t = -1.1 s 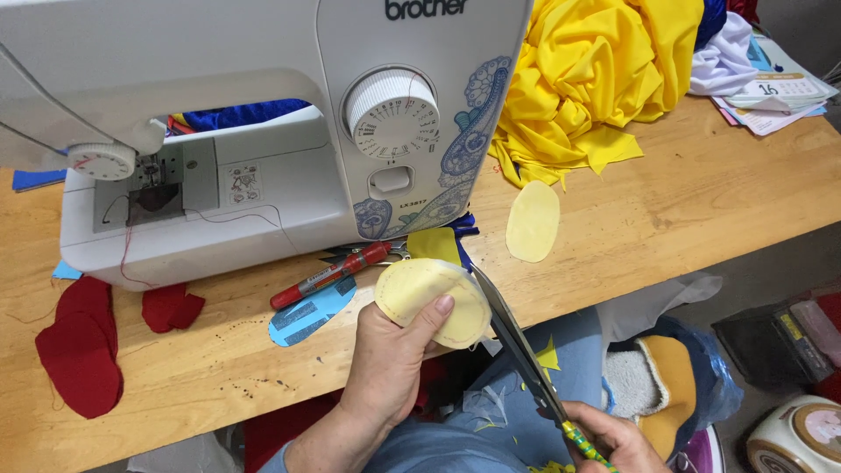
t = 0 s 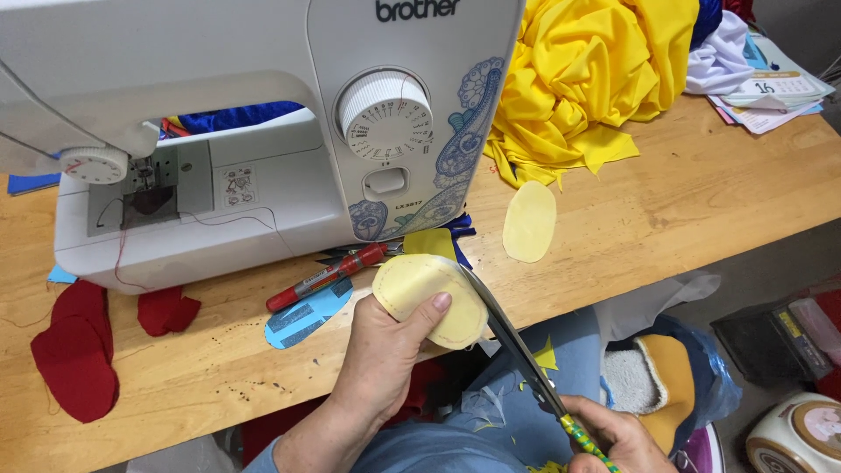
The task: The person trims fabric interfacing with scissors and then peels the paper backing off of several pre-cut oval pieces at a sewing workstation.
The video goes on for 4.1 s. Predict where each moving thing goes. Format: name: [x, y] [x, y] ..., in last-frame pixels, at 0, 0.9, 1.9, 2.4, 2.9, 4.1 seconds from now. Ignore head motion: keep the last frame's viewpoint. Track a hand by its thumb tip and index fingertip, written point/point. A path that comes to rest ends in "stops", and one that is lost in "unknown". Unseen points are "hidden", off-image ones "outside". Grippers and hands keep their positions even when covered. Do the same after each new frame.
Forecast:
pale yellow oval fabric piece: [431, 300] [439, 301] [440, 302] [443, 305] [450, 310] [457, 315]
left hand: [447, 298]/[443, 270] [444, 297]/[449, 276] [447, 297]/[455, 280] [449, 299]/[455, 281] [455, 305]/[462, 287] [452, 297]/[470, 295]
right hand: [568, 450]/[548, 397] [563, 467]/[544, 413] [575, 447]/[545, 404] [567, 450]/[545, 401] stops

